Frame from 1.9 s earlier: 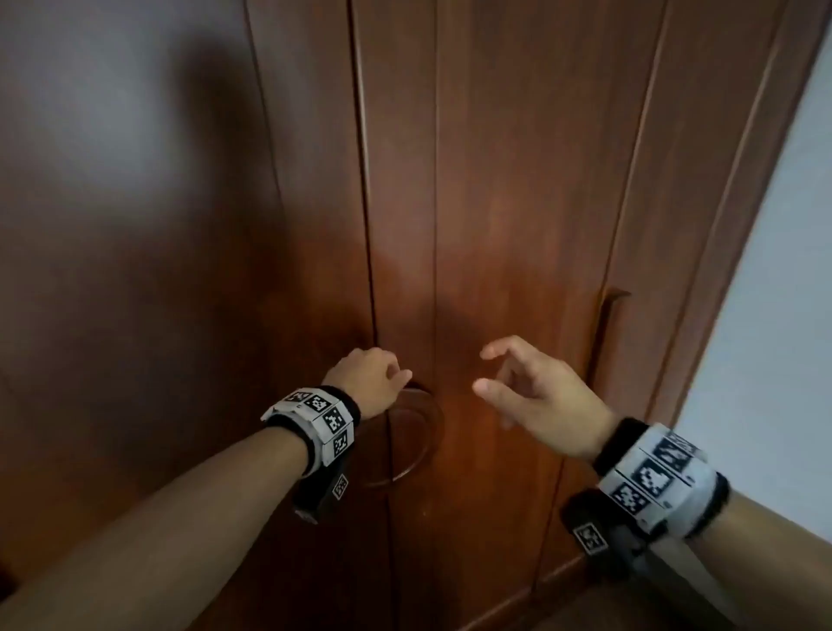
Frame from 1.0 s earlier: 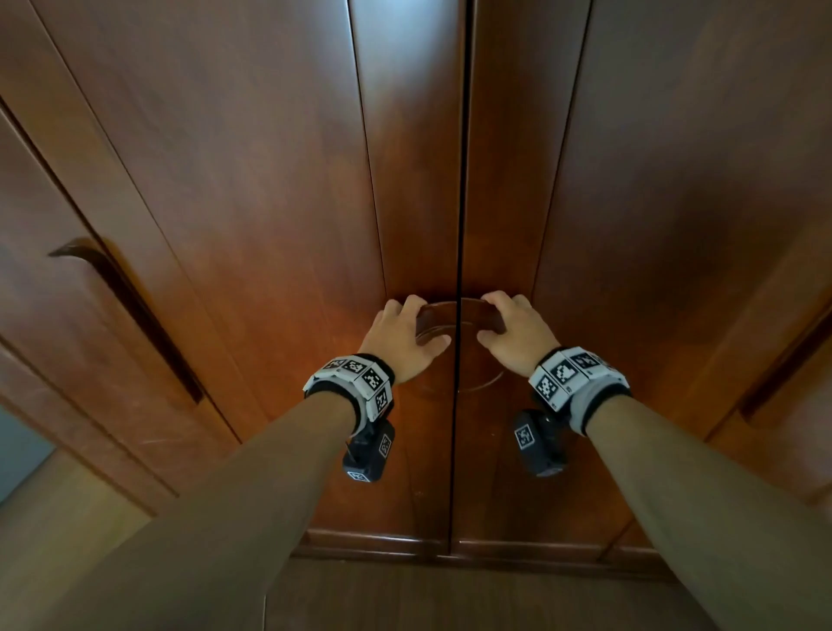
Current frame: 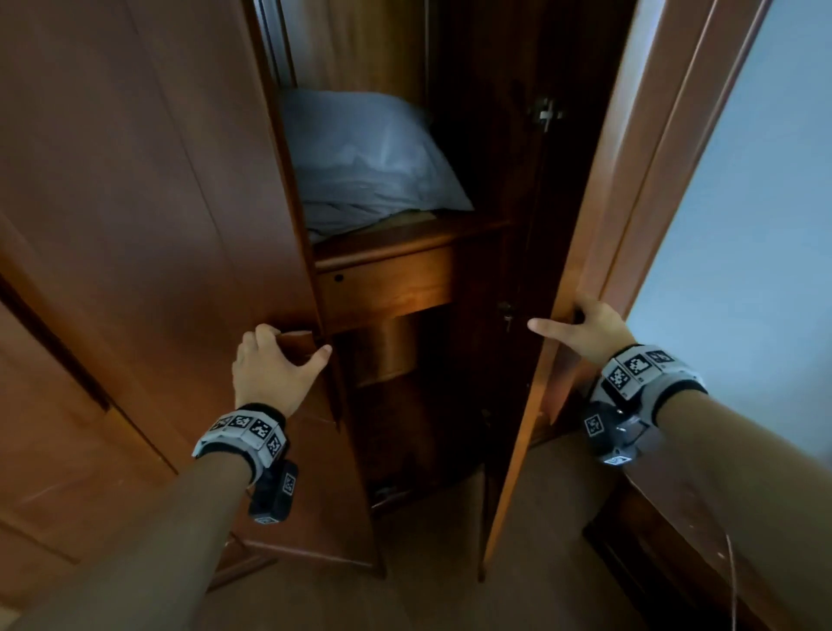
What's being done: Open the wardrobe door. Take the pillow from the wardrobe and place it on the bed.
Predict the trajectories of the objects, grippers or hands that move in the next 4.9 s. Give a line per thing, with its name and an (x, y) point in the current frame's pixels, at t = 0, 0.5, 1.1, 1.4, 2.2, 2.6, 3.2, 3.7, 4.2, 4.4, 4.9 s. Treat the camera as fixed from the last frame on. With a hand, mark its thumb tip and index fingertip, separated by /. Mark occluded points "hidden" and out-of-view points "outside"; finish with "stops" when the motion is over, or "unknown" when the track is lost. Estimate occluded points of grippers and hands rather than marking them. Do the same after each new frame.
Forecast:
brown wooden wardrobe door: (189, 260) (186, 278) (64, 383) outside outside hidden hidden hidden hidden hidden hidden
brown wooden wardrobe door: (578, 260) (618, 272) hidden hidden (570, 248) (633, 218) (724, 183) (744, 173) (674, 157) (641, 152) (640, 130)
left hand: (328, 346)/(283, 338) (314, 362)/(264, 356) (214, 453)/(167, 458) outside (278, 378)/(266, 393) (567, 247)/(546, 224) (675, 238)/(693, 188) (694, 241)/(734, 188) (652, 240)/(691, 200) (638, 232)/(671, 201) (395, 170)/(389, 157)
right hand: (527, 319)/(557, 320) (610, 356)/(667, 311) (252, 475)/(231, 415) (81, 621)/outside (383, 406)/(385, 392) (566, 386)/(549, 348) (632, 366)/(624, 331) (662, 341)/(660, 315) (628, 311)/(640, 301) (599, 303)/(609, 294) (431, 205)/(443, 189)

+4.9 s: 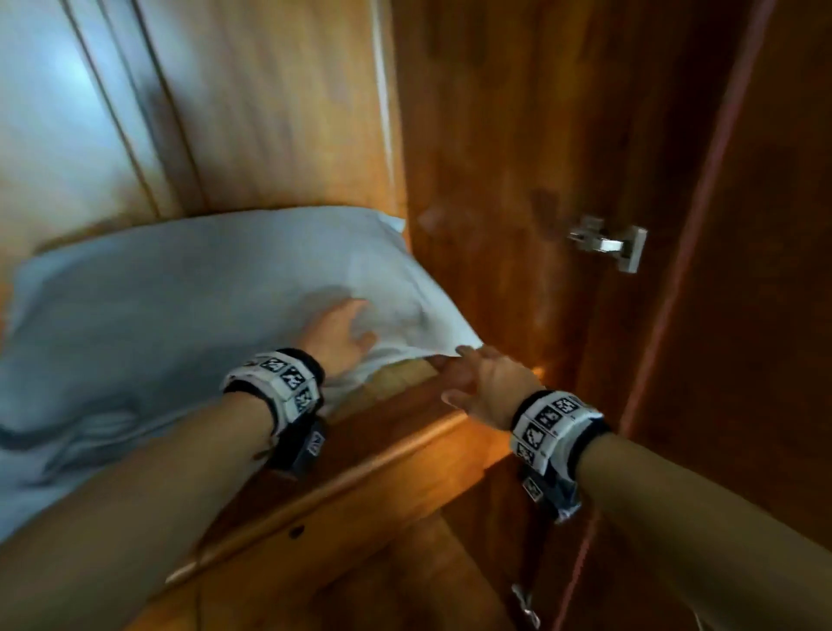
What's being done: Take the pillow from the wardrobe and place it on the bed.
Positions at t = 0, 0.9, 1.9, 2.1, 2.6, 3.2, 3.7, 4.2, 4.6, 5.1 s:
gray pillow: (208, 306) (260, 292) outside outside hidden hidden hidden hidden hidden hidden
left hand: (377, 338)/(363, 311) (182, 327)/(115, 322) (484, 529)/(467, 464) outside outside unknown
right hand: (446, 395)/(457, 356) (338, 295)/(350, 293) outside outside unknown

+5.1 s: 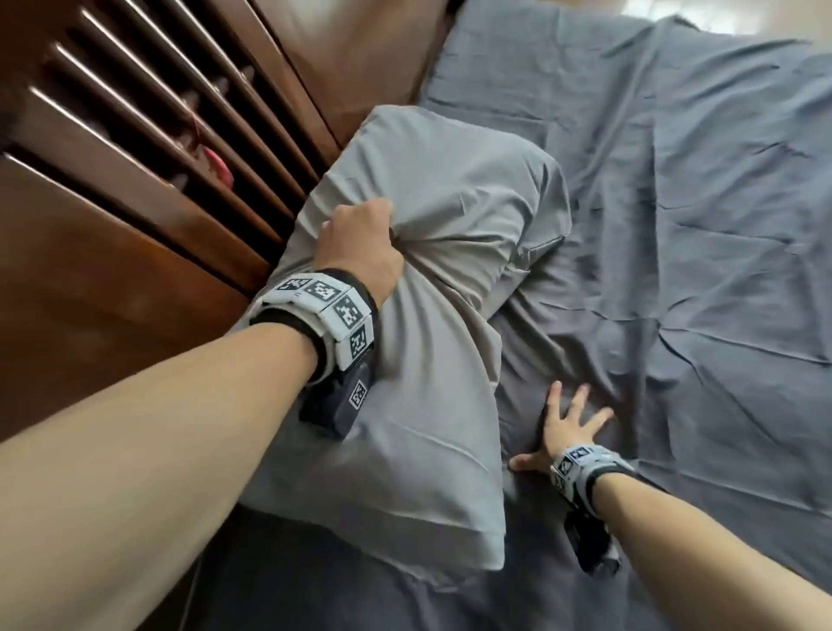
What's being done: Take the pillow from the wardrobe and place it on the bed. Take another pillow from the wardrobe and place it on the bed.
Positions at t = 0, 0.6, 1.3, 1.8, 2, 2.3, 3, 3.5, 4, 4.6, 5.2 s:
gray pillow: (403, 325) (445, 231) (455, 263) stops
left hand: (372, 242)/(380, 235) (404, 366)/(365, 295) (346, 568)/(336, 540) outside unknown
right hand: (505, 465)/(557, 382) (505, 459)/(557, 376) (513, 458)/(560, 386) outside unknown

